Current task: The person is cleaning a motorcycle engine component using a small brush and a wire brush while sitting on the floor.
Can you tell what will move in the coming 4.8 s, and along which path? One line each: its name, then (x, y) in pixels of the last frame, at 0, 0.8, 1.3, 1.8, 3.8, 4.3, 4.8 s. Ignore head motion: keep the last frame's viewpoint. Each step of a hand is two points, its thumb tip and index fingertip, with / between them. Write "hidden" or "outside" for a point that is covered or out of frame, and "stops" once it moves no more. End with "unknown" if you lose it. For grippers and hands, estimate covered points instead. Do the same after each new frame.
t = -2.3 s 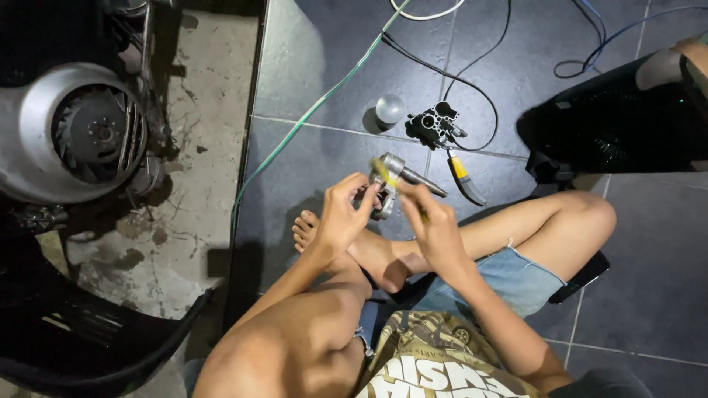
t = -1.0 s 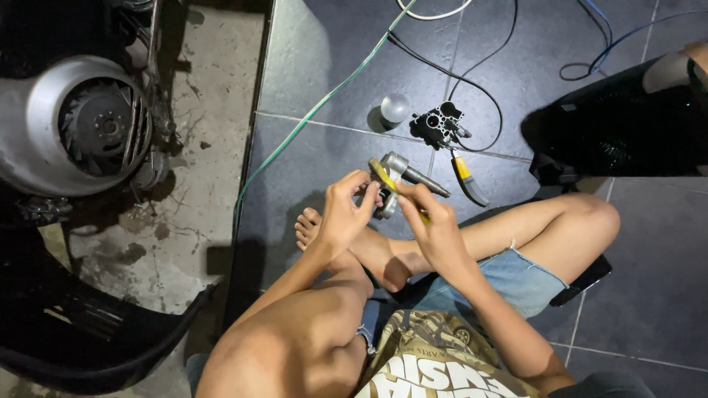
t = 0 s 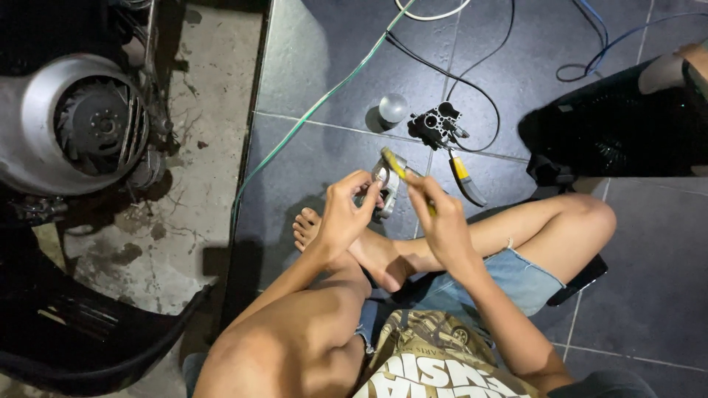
yellow-handled wire brush: (403, 175) (396, 182) (399, 176) (391, 184) (511, 278) (477, 287) (493, 201)
left hand: (380, 184)/(378, 198) (378, 182)/(379, 196) (378, 183)/(377, 198) (378, 182)/(377, 197) (377, 200)/(381, 195) (377, 206)/(374, 198) (385, 189)/(382, 208)
right hand: (411, 191)/(405, 179) (407, 196)/(400, 185) (408, 191)/(402, 180) (403, 201)/(397, 189) outside/(699, 349) (454, 349)/(485, 376) (477, 250)/(462, 229)

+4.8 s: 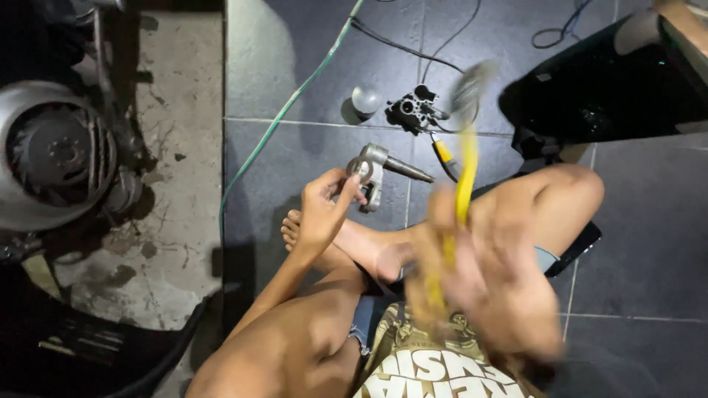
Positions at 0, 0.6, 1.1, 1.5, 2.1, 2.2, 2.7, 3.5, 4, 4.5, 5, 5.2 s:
yellow-handled wire brush: (465, 188) (422, 147) (425, 143) (431, 134) (381, 163) (377, 161) (366, 160) (370, 152) (362, 161) (358, 165) (362, 155) (358, 162)
small round metal part: (361, 170) (371, 169) (378, 175) (369, 174) (359, 164) (358, 164) (356, 166) (354, 165) stops
left hand: (362, 178)/(360, 197) (370, 180)/(367, 190) (372, 181)/(373, 182) (374, 185)/(373, 196) (356, 174)/(359, 192) (358, 174)/(359, 191) (355, 175)/(357, 188) (352, 174)/(354, 190) (352, 174)/(354, 190) (352, 170)/(355, 183) stops
right hand: (451, 240)/(433, 220) (383, 168)/(381, 170) (387, 171)/(386, 175) (405, 159)/(402, 134) (398, 187)/(385, 165) (392, 190)/(377, 168) (387, 185)/(369, 166) (388, 186)/(369, 163) (387, 185)/(369, 164) stops

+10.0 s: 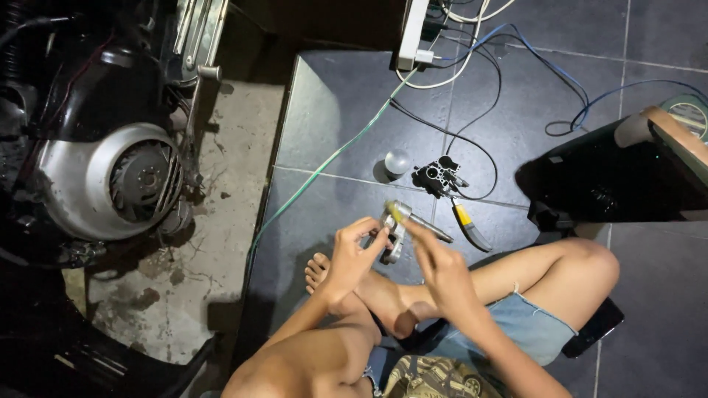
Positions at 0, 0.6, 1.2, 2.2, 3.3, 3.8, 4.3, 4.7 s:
yellow-handled wire brush: (399, 218) (396, 215) (391, 226) (401, 215) (397, 218) (392, 226) (389, 228) (399, 218)

